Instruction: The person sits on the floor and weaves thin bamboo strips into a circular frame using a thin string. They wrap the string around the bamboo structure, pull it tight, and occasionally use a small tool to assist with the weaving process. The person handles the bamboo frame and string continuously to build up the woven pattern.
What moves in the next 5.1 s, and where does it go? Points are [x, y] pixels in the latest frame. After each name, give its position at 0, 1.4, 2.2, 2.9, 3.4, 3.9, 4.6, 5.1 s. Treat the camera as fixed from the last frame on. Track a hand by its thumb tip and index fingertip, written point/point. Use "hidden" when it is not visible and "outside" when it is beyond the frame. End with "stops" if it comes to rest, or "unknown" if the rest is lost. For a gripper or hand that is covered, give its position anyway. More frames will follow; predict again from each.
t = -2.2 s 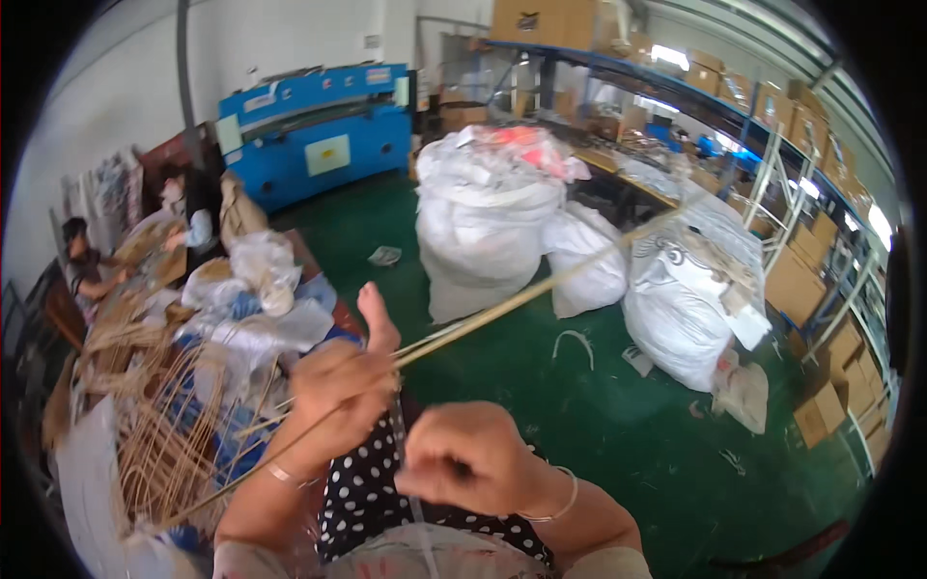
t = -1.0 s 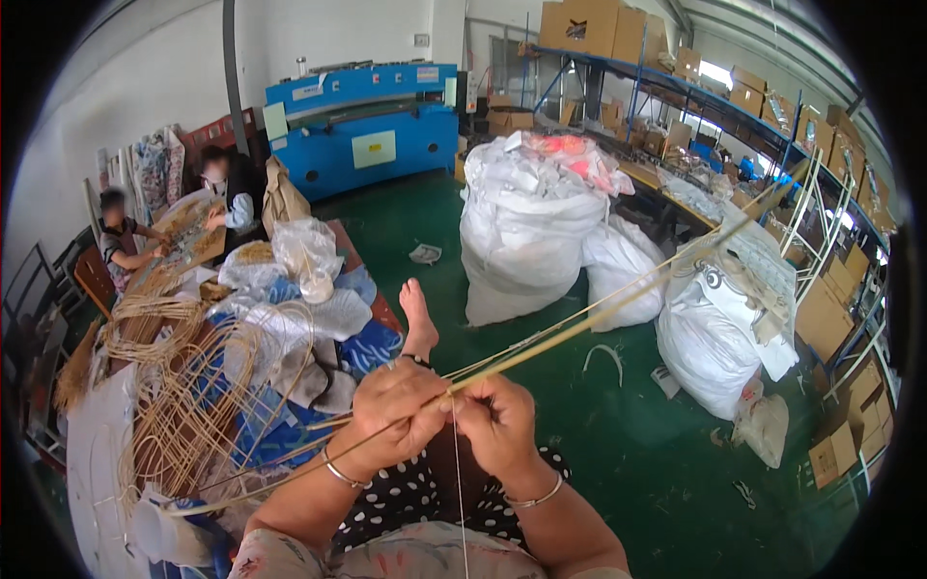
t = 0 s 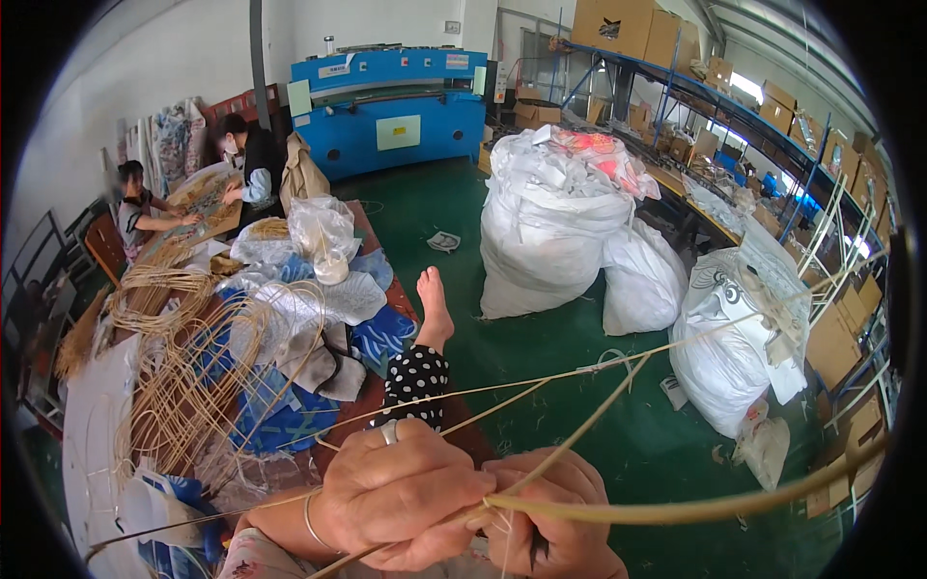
bent bamboo frame: [490, 492] [499, 396] [480, 332] [462, 367] [496, 482] [500, 539] [494, 501] [483, 512]
thin white string: [507, 544] [506, 503] hidden hidden hidden [494, 553] [495, 553] [479, 564]
purple-handled scissors: [539, 547] [504, 409] [565, 395] [601, 385] [578, 545] [535, 470] hidden hidden
left hand: [489, 505]/[483, 481] [510, 444]/[502, 407] [529, 439]/[495, 394] [440, 388]/[443, 374] [457, 566]/[475, 558] [469, 547]/[489, 531] [472, 514]/[483, 497] [471, 528]/[476, 506]
right hand: [487, 486]/[496, 486] [515, 413]/[533, 392] [596, 308]/[602, 303] [620, 346]/[613, 348] [556, 545]/[534, 538] [519, 461]/[523, 433] [465, 530]/[472, 512] [507, 566]/[499, 543]

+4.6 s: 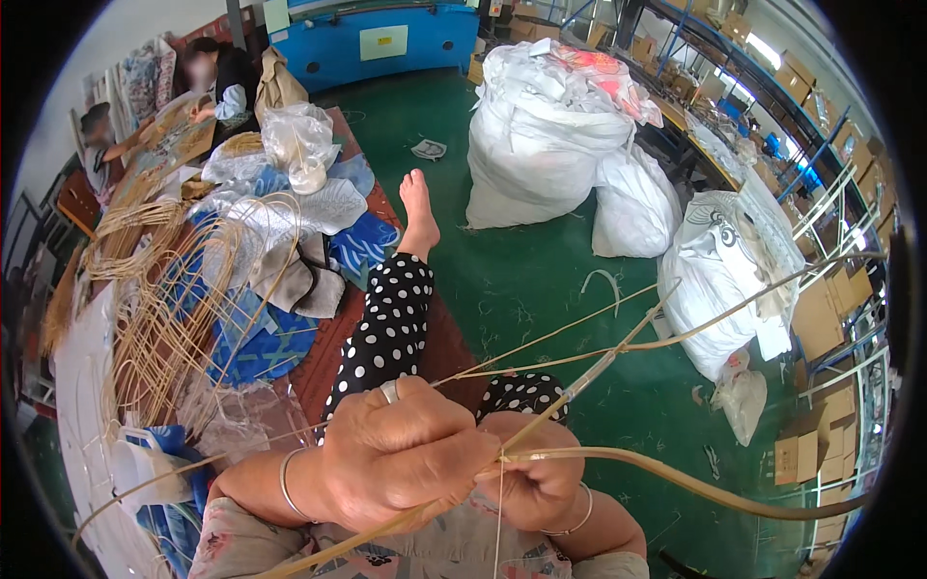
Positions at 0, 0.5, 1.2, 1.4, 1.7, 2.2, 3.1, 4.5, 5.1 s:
bent bamboo frame: [500, 452] [487, 467] [496, 469] [490, 468] [450, 432] [426, 286] [487, 383] [477, 354] [453, 362]
thin white string: [500, 514] [487, 530] [497, 530] [488, 528] [458, 504] [468, 496] [489, 479] [480, 482] [454, 472]
left hand: [472, 465]/[488, 450] [472, 484]/[480, 461] [490, 489]/[494, 459] [479, 485]/[486, 453] [437, 442]/[436, 416] [314, 324]/[315, 312] [482, 395]/[485, 381] [471, 372]/[471, 363] [462, 410]/[451, 353]
right hand: [464, 485]/[471, 462] [515, 531]/[508, 507] [476, 444]/[480, 442] [471, 446]/[473, 446] outside [528, 548]/[522, 526] [488, 388]/[494, 385] [476, 366]/[482, 368] [468, 503]/[455, 490]

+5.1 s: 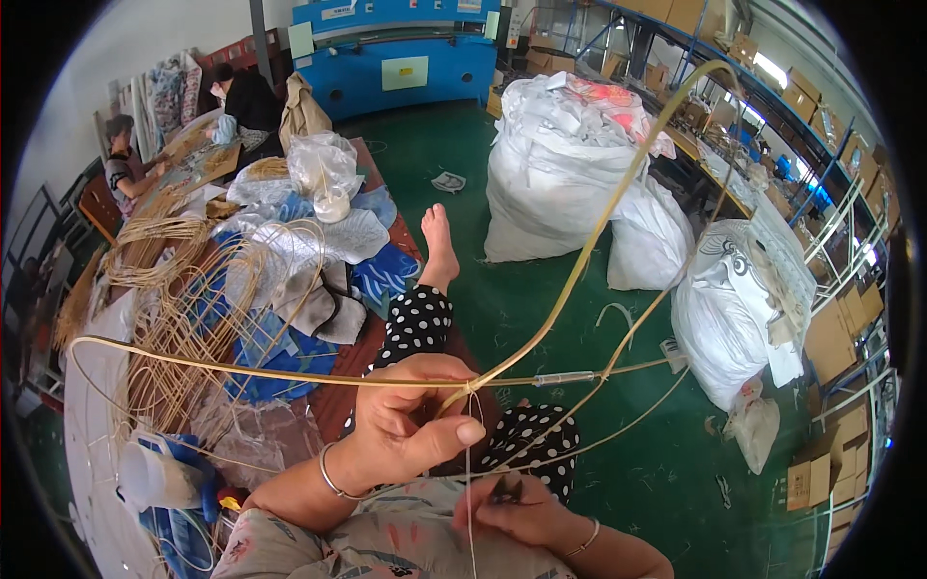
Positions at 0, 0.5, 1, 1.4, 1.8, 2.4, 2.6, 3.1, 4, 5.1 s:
bent bamboo frame: [472, 385] [489, 401] [489, 392] [488, 384] [469, 320] [546, 267] [536, 215] [471, 273] [519, 280] [466, 377]
thin white string: [469, 485] [479, 501] [512, 559] hidden hidden hidden hidden hidden hidden [604, 507]
purple-handled scissors: [505, 492] [520, 412] [516, 400] [514, 393] [585, 347] [666, 285] [690, 290] [562, 328] [501, 404] [688, 466]
left hand: [478, 429]/[471, 377] [494, 450]/[494, 391] [498, 440]/[495, 384] [500, 427]/[496, 379] [506, 336]/[505, 335] [552, 342]/[533, 293] [493, 324]/[482, 284] [345, 199]/[384, 134] [467, 279]/[476, 242] [508, 388]/[508, 369]
right hand: [479, 520]/[467, 507] [523, 415]/[547, 386] [514, 412]/[530, 378] [514, 402]/[531, 371] [537, 352]/[556, 301] [668, 244]/[665, 248] [711, 257]/[692, 256] [592, 292]/[580, 297] [516, 363]/[501, 371] [617, 440]/[641, 426]

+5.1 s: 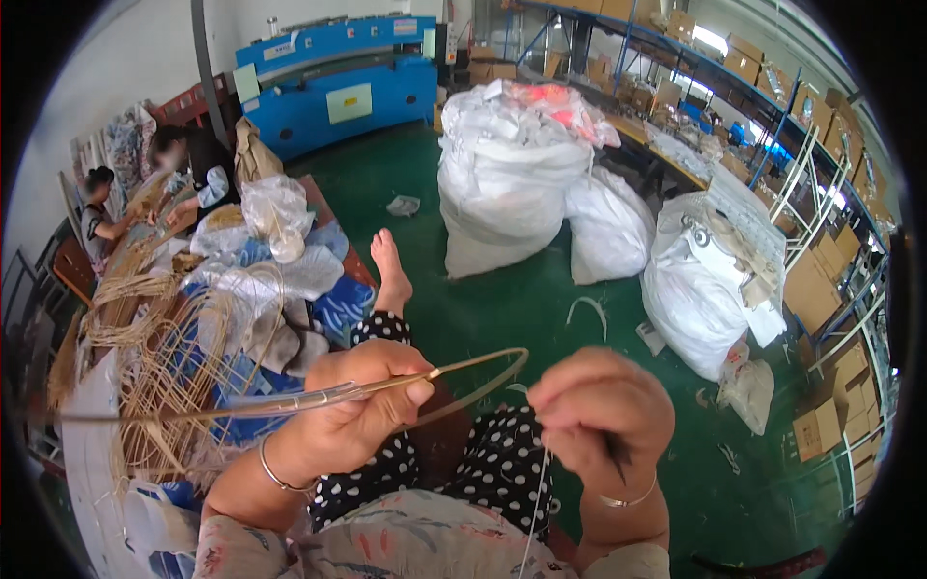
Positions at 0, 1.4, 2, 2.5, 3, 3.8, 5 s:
bent bamboo frame: [384, 385] [464, 151] [504, 306] [494, 307] [465, 313] [435, 381] [346, 436]
purple-handled scissors: [616, 452] [576, 322] [597, 309] [581, 314] [550, 335] [521, 421] [405, 482]
left hand: [423, 392]/[424, 374] [395, 237]/[414, 219] [337, 341]/[342, 341] [352, 357]/[351, 331] [427, 352]/[423, 299] [414, 396]/[411, 370] [321, 452]/[320, 422]
right hand: [535, 431]/[551, 415] [532, 298]/[529, 280] [569, 287]/[550, 250] [557, 282]/[536, 269] [505, 304]/[504, 296] [448, 370]/[453, 366] [358, 441]/[346, 425]

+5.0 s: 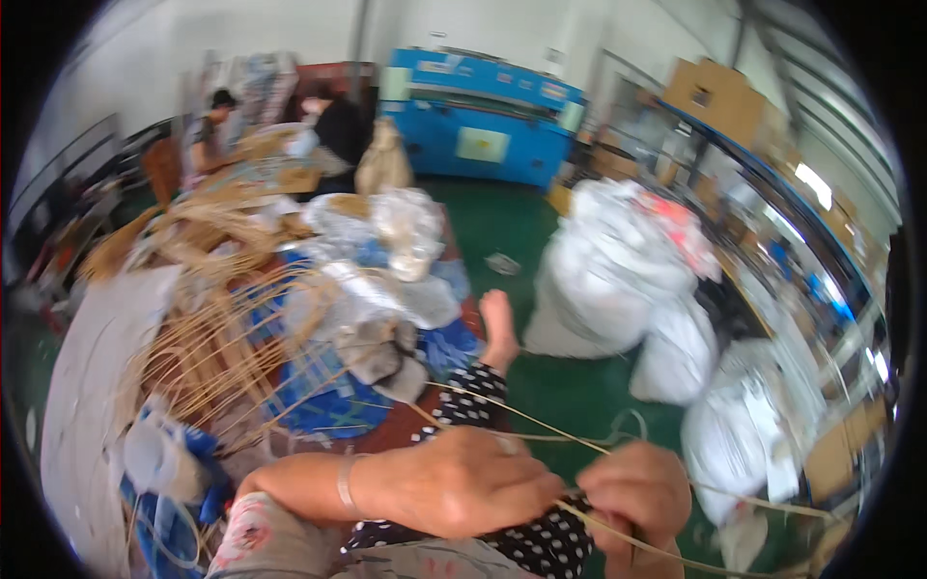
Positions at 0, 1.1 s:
bent bamboo frame: [558, 495] [589, 528]
purple-handled scissors: [626, 528] [599, 497]
left hand: [513, 504]/[540, 481] [562, 529]/[593, 512]
right hand: [575, 500]/[586, 487] [575, 509]/[573, 503]

